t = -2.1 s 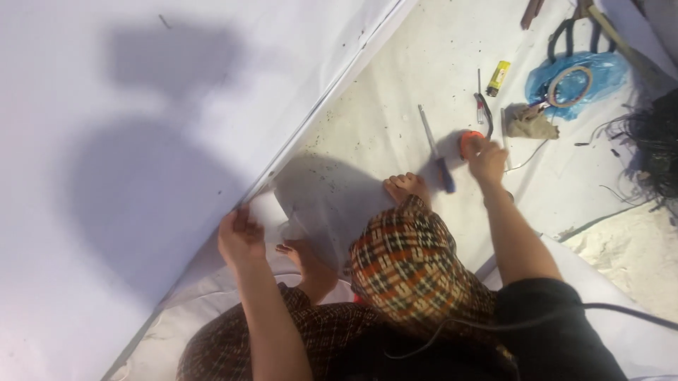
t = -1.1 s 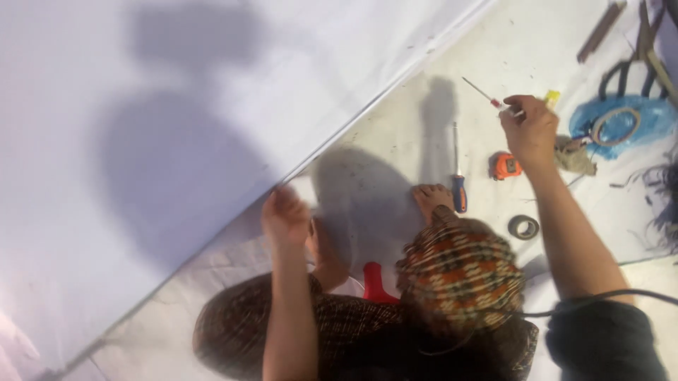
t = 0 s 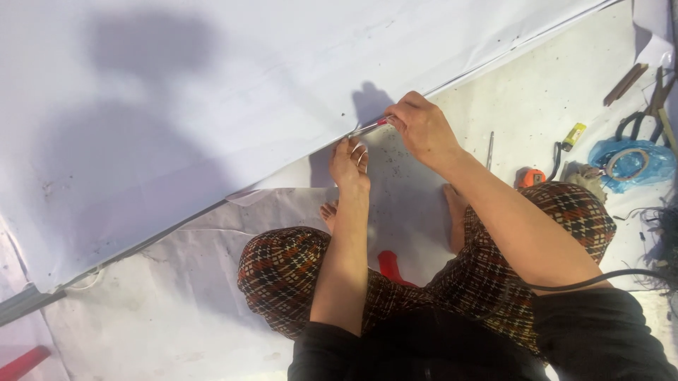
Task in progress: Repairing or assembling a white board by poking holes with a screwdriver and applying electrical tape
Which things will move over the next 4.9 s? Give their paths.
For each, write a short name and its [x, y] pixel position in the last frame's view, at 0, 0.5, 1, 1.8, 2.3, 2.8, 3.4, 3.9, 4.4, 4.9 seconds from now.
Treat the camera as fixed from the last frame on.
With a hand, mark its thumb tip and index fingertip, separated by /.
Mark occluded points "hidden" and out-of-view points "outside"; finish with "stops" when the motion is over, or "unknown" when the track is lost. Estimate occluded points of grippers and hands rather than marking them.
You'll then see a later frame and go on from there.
small screwdriver with red and clear handle: [381, 122] [384, 127] [387, 149] [383, 153] [375, 157] [369, 167] stops
left hand: [343, 140]/[343, 142] [343, 139]/[344, 143] [342, 136]/[346, 140] [342, 136]/[344, 138] [344, 139]/[345, 139] [357, 142]/[363, 141] [358, 143]/[366, 141] [362, 141]/[365, 145] [369, 156]/[369, 152] [370, 155]/[370, 154]
right hand: [386, 117]/[387, 115] [387, 128]/[389, 121] [389, 149]/[390, 144] [388, 152]/[386, 152] [380, 159]/[376, 159] [371, 172]/[375, 171] [366, 175]/[369, 177] [374, 169]/[366, 175] [375, 169]/[372, 176] [381, 165]/[369, 177]

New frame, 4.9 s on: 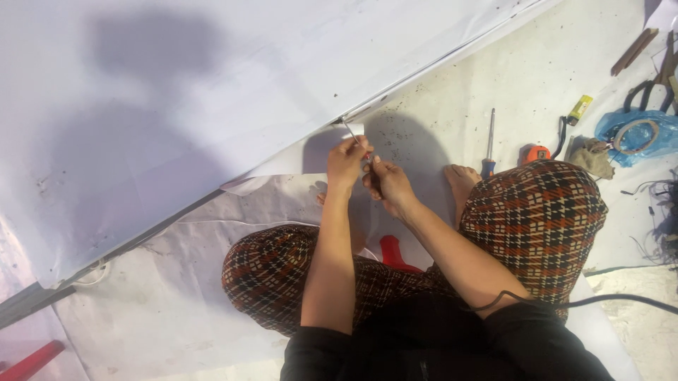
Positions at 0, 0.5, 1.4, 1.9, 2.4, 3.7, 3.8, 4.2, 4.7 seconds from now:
small screwdriver with red and clear handle: [364, 152] [365, 152] outside [552, 180] [571, 169] stops
large blue-handled screwdriver: [488, 157] [488, 157] [488, 157] [488, 157] [487, 152] [385, 169] stops
left hand: [366, 146]/[366, 144] [373, 146]/[371, 145] [361, 149]/[350, 124] [347, 154]/[334, 141] [367, 177]/[365, 151] [343, 144]/[335, 125] [343, 143]/[336, 124] [344, 140]/[336, 122] [347, 138]/[338, 118]
right hand: [377, 156]/[366, 169] [378, 154]/[367, 169] outside [544, 187]/[560, 188] [477, 183]/[480, 172] [396, 195]/[400, 174] stops

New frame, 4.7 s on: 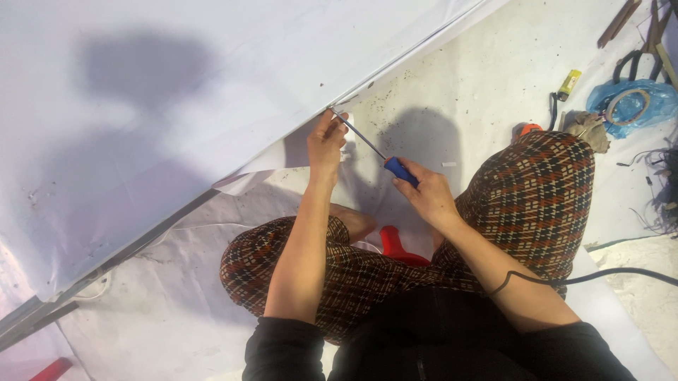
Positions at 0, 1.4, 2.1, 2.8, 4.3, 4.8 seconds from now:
left hand: [343, 129]/[333, 109] [356, 125]/[355, 129] [343, 120]/[340, 110] [342, 118]/[338, 110] [349, 128]/[350, 125] [343, 121]/[344, 112]
right hand: [395, 181]/[399, 163] [379, 198]/[394, 183] [385, 179]/[391, 173] [388, 177]/[388, 177] [381, 184]/[385, 179] [381, 190]/[385, 179]

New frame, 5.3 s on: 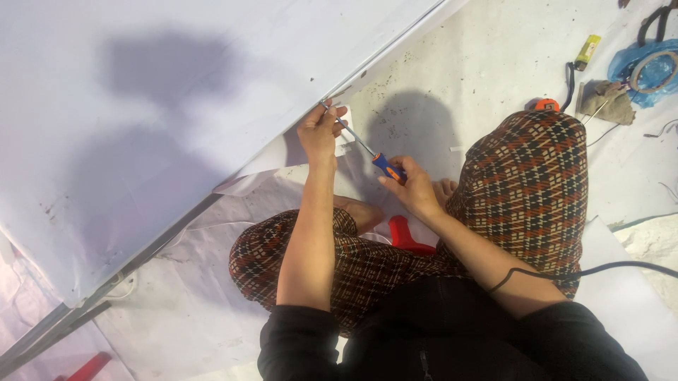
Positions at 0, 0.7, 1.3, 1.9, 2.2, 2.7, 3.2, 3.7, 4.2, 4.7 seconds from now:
left hand: [332, 110]/[329, 101] [318, 111]/[318, 107] [327, 131]/[321, 101] [323, 127]/[317, 107] [315, 117]/[316, 108] [316, 110]/[314, 112] [320, 107]/[313, 113] [322, 102]/[312, 108] [322, 99]/[312, 105] [322, 108]/[321, 108]
right hand: [379, 179]/[389, 166] [379, 170]/[377, 171] [379, 181]/[386, 164] [380, 181]/[386, 168] [383, 184]/[386, 178] [393, 174]/[396, 168] [393, 174]/[396, 168] [392, 175]/[395, 168] [392, 172]/[392, 169] [396, 171]/[392, 154]

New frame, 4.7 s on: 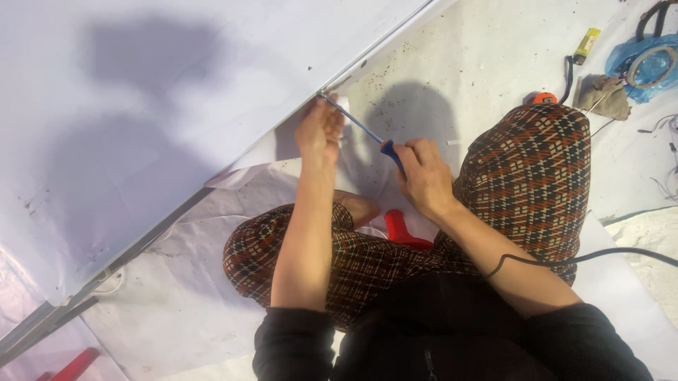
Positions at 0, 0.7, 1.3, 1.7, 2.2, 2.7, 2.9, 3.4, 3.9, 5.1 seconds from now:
large blue-handled screwdriver: [380, 142] [378, 144] [381, 137] [383, 137] [383, 134] [386, 130] [387, 126] [385, 127] [387, 126] [391, 118]
left hand: [321, 99]/[320, 100] [336, 103]/[327, 95] [336, 101]/[328, 94] [335, 100]/[329, 93] [328, 97]/[325, 96] [327, 96]/[325, 94] [327, 97]/[324, 97] [328, 98]/[325, 95] [326, 96]/[322, 96] [322, 98]/[322, 97]
right hand: [397, 164]/[393, 147] [386, 170]/[390, 150] [394, 165]/[397, 140] [400, 168]/[404, 143] [401, 160]/[400, 145] [402, 148]/[398, 128] [406, 147]/[397, 121] [400, 149]/[400, 137] [402, 143]/[397, 124] [411, 136]/[413, 116]

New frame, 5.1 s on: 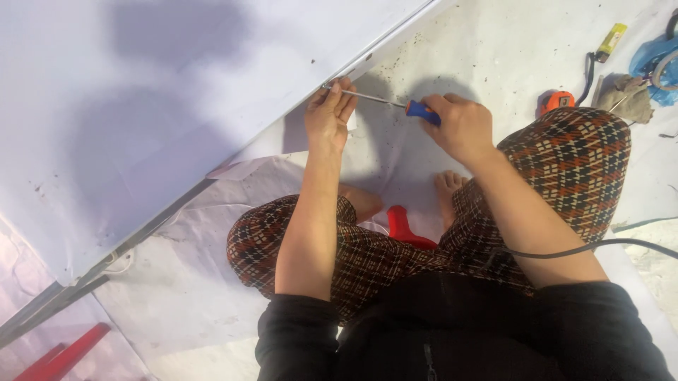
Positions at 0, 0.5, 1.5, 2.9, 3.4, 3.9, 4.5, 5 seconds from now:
large blue-handled screwdriver: [404, 106] [400, 106] [398, 112] [400, 109] [403, 111] [395, 118] stops
left hand: [333, 83]/[333, 81] [333, 80]/[333, 78] [335, 79]/[336, 74] [341, 86]/[335, 81] [346, 87]/[341, 79] [342, 88]/[335, 80] stops
right hand: [424, 125]/[427, 104] [422, 120]/[416, 98] [414, 134]/[414, 117] [417, 130]/[412, 103] [425, 127]/[410, 101] [413, 140]/[409, 122] [412, 140]/[407, 111] [415, 140]/[414, 118]

